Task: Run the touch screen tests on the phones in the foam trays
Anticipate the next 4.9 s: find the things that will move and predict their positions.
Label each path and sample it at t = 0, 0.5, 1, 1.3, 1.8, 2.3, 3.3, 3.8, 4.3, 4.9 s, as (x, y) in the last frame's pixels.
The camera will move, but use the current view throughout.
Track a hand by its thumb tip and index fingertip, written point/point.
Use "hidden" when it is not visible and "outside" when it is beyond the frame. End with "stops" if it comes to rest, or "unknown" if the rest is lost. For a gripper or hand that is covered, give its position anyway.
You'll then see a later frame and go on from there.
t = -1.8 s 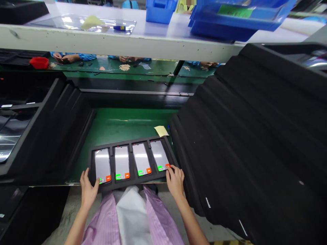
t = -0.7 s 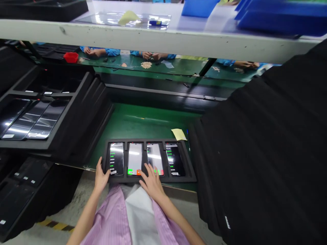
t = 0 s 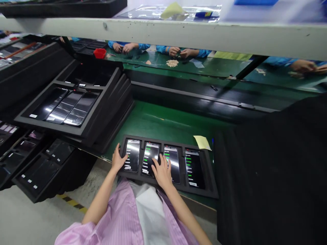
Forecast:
left hand: (126, 155)/(118, 144) (126, 157)/(120, 145) (127, 156)/(120, 145) (127, 155)/(120, 144) (127, 156)/(120, 145) (128, 162)/(120, 149) (128, 164)/(122, 150) (124, 162)/(120, 150) (125, 156)/(119, 146) (126, 159)/(119, 147)
right hand: (154, 165)/(153, 160) (154, 168)/(151, 163) (163, 170)/(158, 166) (177, 177)/(172, 172) (188, 183)/(183, 178) (198, 186)/(195, 180) (170, 185)/(168, 177) (146, 176)/(145, 170) (154, 167)/(152, 163) (152, 171)/(149, 167)

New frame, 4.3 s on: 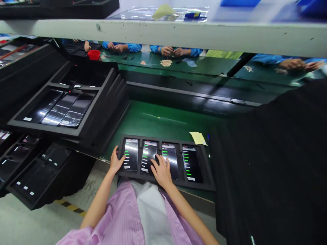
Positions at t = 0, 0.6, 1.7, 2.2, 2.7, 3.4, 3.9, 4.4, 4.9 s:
left hand: (124, 156)/(117, 146) (124, 159)/(117, 147) (126, 156)/(119, 147) (125, 155)/(119, 147) (124, 154)/(119, 146) (130, 159)/(132, 155) (133, 159)/(136, 156) (147, 160)/(151, 158) (146, 164)/(151, 159)
right hand: (152, 165)/(151, 160) (151, 168)/(148, 164) (177, 176)/(172, 172) (199, 173)/(196, 168) (202, 181)/(196, 174) (203, 177)/(199, 169) (194, 173)/(189, 166) (174, 169)/(169, 163) (179, 171)/(175, 165)

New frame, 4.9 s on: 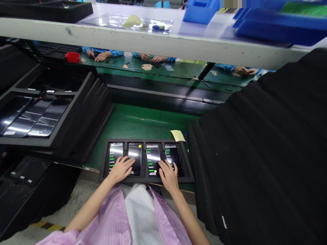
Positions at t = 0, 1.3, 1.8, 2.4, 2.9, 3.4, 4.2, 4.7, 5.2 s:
left hand: (130, 166)/(135, 161) (109, 167)/(101, 151) (110, 152)/(110, 146) (124, 138)/(122, 135) (103, 164)/(101, 158) (105, 166)/(102, 157) (107, 163)/(102, 157) (108, 163)/(103, 156) (110, 167)/(102, 156)
right hand: (161, 169)/(157, 163) (141, 167)/(135, 171) (164, 158)/(162, 154) (171, 164)/(177, 157) (148, 172)/(145, 168) (134, 168)/(132, 165) (153, 172)/(150, 167) (172, 173)/(172, 167) (176, 177)/(176, 171)

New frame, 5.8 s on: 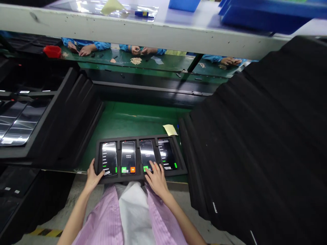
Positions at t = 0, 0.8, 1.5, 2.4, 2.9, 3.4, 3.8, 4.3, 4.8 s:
right hand: (148, 174)/(146, 169) (133, 170)/(130, 167) (150, 172)/(149, 167) (170, 172)/(171, 167) (168, 172)/(169, 167) (150, 174)/(147, 169) (128, 178)/(126, 171) (134, 174)/(131, 167) (125, 177)/(121, 170)

